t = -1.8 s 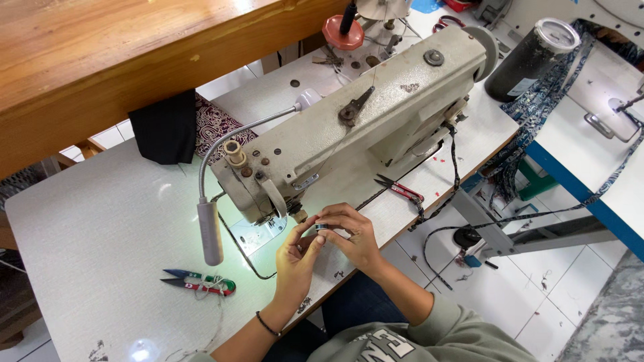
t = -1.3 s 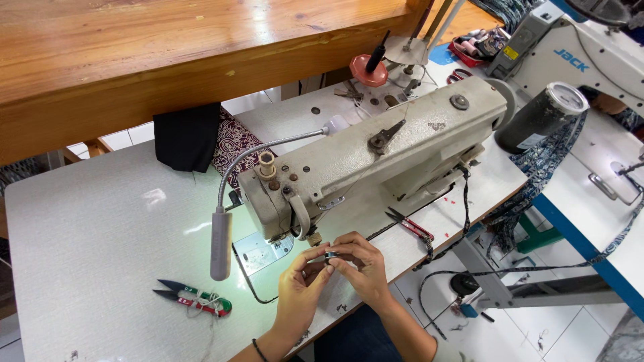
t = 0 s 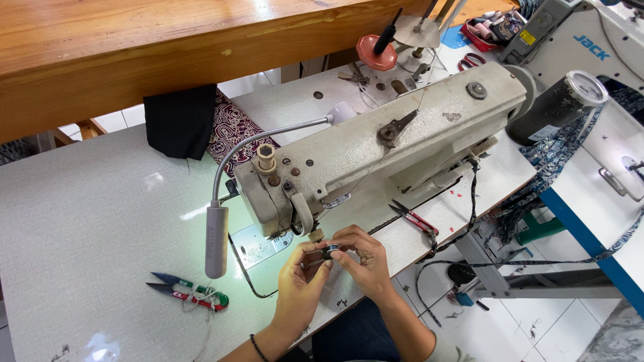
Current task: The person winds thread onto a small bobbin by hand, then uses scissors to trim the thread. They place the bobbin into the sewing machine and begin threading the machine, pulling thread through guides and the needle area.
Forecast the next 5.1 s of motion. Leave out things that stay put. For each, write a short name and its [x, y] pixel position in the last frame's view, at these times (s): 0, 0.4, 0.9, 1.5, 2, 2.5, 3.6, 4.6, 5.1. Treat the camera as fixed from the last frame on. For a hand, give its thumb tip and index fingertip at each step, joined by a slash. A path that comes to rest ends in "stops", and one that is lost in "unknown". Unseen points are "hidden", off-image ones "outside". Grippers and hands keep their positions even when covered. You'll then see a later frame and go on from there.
left hand: [329, 264]/[327, 248] [328, 264]/[327, 244] [324, 265]/[321, 253] [327, 264]/[327, 252] [322, 260]/[321, 250] [323, 260]/[322, 253] [326, 259]/[326, 241] [322, 273]/[319, 260] [321, 273]/[318, 254]
right hand: [333, 255]/[328, 245] [336, 252]/[332, 246] [337, 254]/[333, 247] [334, 256]/[335, 246] [344, 252]/[336, 248] [331, 261]/[331, 245] [337, 258]/[327, 238] [331, 267]/[326, 253] [329, 270]/[326, 257]

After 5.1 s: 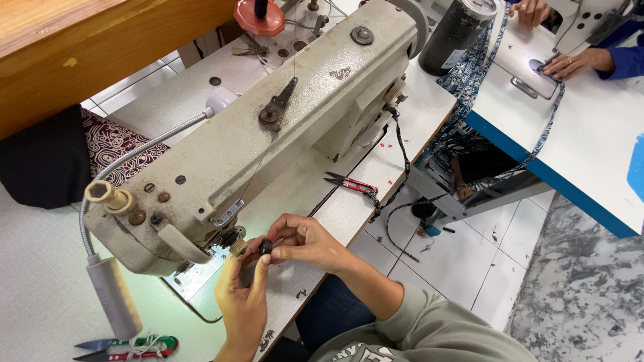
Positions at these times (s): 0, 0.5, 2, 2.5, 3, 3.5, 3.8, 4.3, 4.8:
small metal bobbin with teal thread: hidden hidden [275, 244] [295, 218] [283, 239] [278, 247] stops
dark metal bobbin case: [266, 246] [264, 245] [264, 235] [257, 241] [256, 263] [256, 266] stops
left hand: [267, 257]/[259, 240] [264, 255]/[260, 236] [264, 245]/[262, 228] [256, 249]/[253, 233] [279, 255]/[274, 246] [281, 254]/[274, 248] [280, 255]/[271, 248] [279, 255]/[274, 242] [281, 256]/[275, 244]
right hand: [274, 252]/[269, 239] [273, 250]/[269, 237] [282, 236]/[267, 233] [298, 219]/[283, 203] [291, 241]/[288, 211] [287, 250]/[287, 223] [286, 249]/[285, 239] [283, 251]/[280, 240] [285, 253]/[274, 237]

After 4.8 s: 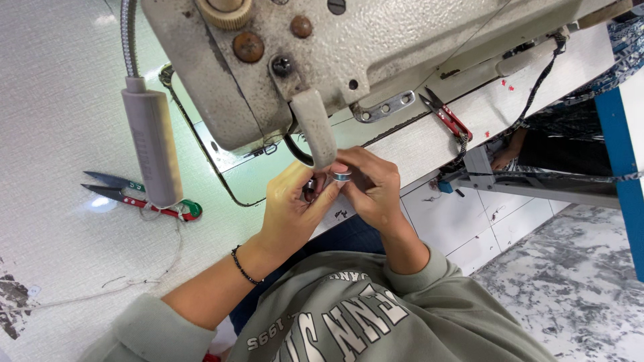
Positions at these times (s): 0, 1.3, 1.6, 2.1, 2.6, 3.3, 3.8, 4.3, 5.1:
left hand: [340, 184]/[340, 169] [338, 185]/[341, 170] [339, 191]/[341, 177] [339, 190]/[340, 179] [339, 195]/[337, 182] stops
right hand: [339, 179]/[335, 157] [356, 186]/[365, 183] [355, 187]/[366, 189] [356, 192]/[349, 197] [355, 193]/[337, 195] [355, 190]/[339, 200] [356, 186]/[347, 179] [357, 191]/[349, 195] [361, 184]/[366, 180]

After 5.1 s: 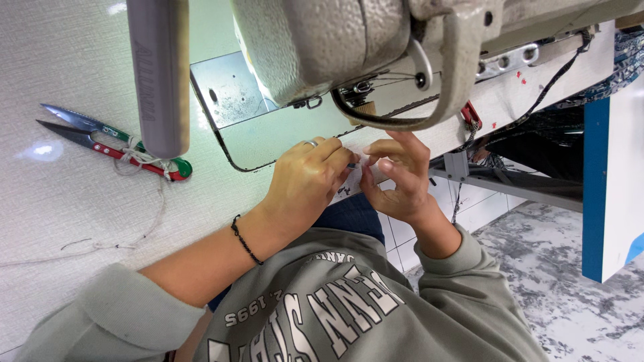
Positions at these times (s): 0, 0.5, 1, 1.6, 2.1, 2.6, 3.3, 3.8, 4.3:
small metal bobbin with teal thread: [353, 165] [353, 166] [353, 165] [348, 183] [338, 198] [353, 186] [364, 169] stops
dark metal bobbin case: hidden hidden hidden hidden [310, 203] [323, 191] [328, 175] [331, 177] hidden
small dark gray rectangular stick: hidden hidden hidden hidden outside [555, 139] [465, 92] stops
left hand: [346, 171]/[349, 163] [345, 172]/[352, 160] [344, 172]/[350, 163] [346, 190]/[349, 178] [338, 203]/[341, 192] [353, 192]/[354, 181] [360, 176]/[367, 162] [361, 179]/[374, 161] [361, 178]/[372, 161]
right hand: [365, 164]/[381, 161] [361, 168]/[377, 178] [367, 164]/[380, 156] [386, 121]/[391, 94] outside [520, 155]/[525, 139] [407, 155]/[411, 143] [379, 180]/[395, 186] [370, 177]/[383, 188]

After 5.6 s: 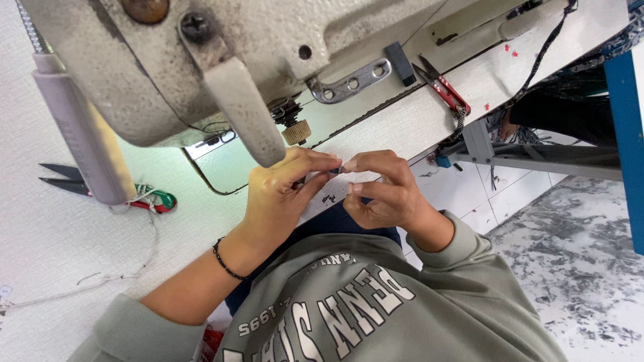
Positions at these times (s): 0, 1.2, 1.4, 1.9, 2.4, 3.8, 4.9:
small metal bobbin with teal thread: [336, 170] [333, 170] [337, 173] [332, 174] [330, 170] [322, 161] [323, 176]
left hand: [327, 179]/[335, 163] [327, 175]/[339, 158] [329, 176]/[338, 162] [328, 180]/[335, 166] [327, 177]/[334, 161] [321, 171]/[314, 151] [320, 184]/[316, 169]
right hand: [350, 179]/[361, 182] [354, 170]/[360, 157] [347, 176]/[349, 162] [345, 171]/[346, 166] [356, 166]/[358, 165] [341, 162]/[343, 163] outside

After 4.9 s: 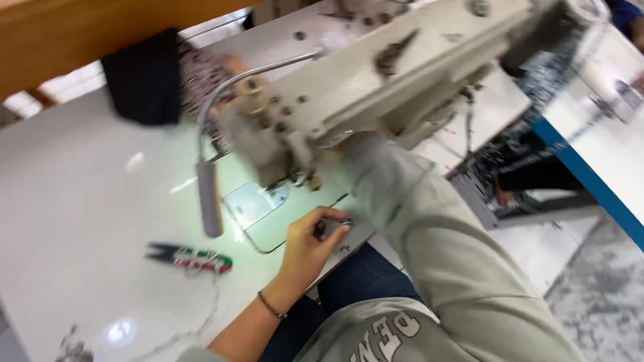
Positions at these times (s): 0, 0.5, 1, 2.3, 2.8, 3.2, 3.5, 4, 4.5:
small metal bobbin with teal thread: [347, 221] [341, 241] [338, 238] [358, 218] [357, 217] [358, 219] [354, 214] [359, 211] [364, 207]
dark metal bobbin case: [319, 229] [310, 247] [309, 245] [332, 229] [326, 226] [327, 228] [324, 224] [323, 225] [332, 216]
maroon batik fabric piece with black lining: [179, 80] [379, 171] outside hidden hidden hidden hidden hidden hidden
left hand: [346, 228]/[341, 218] [338, 246]/[334, 237] [337, 244]/[331, 236] [358, 222]/[356, 214] [356, 222]/[354, 213] [354, 223]/[352, 213] [350, 221]/[348, 210] [349, 219]/[344, 212] [360, 211]/[356, 204]
right hand: [319, 92]/[333, 79] [419, 178]/[402, 160] outside [369, 219]/[361, 214] [375, 214]/[377, 213] [374, 228]/[391, 216] [358, 222]/[371, 220] [359, 217]/[353, 213] [372, 206]/[379, 194]

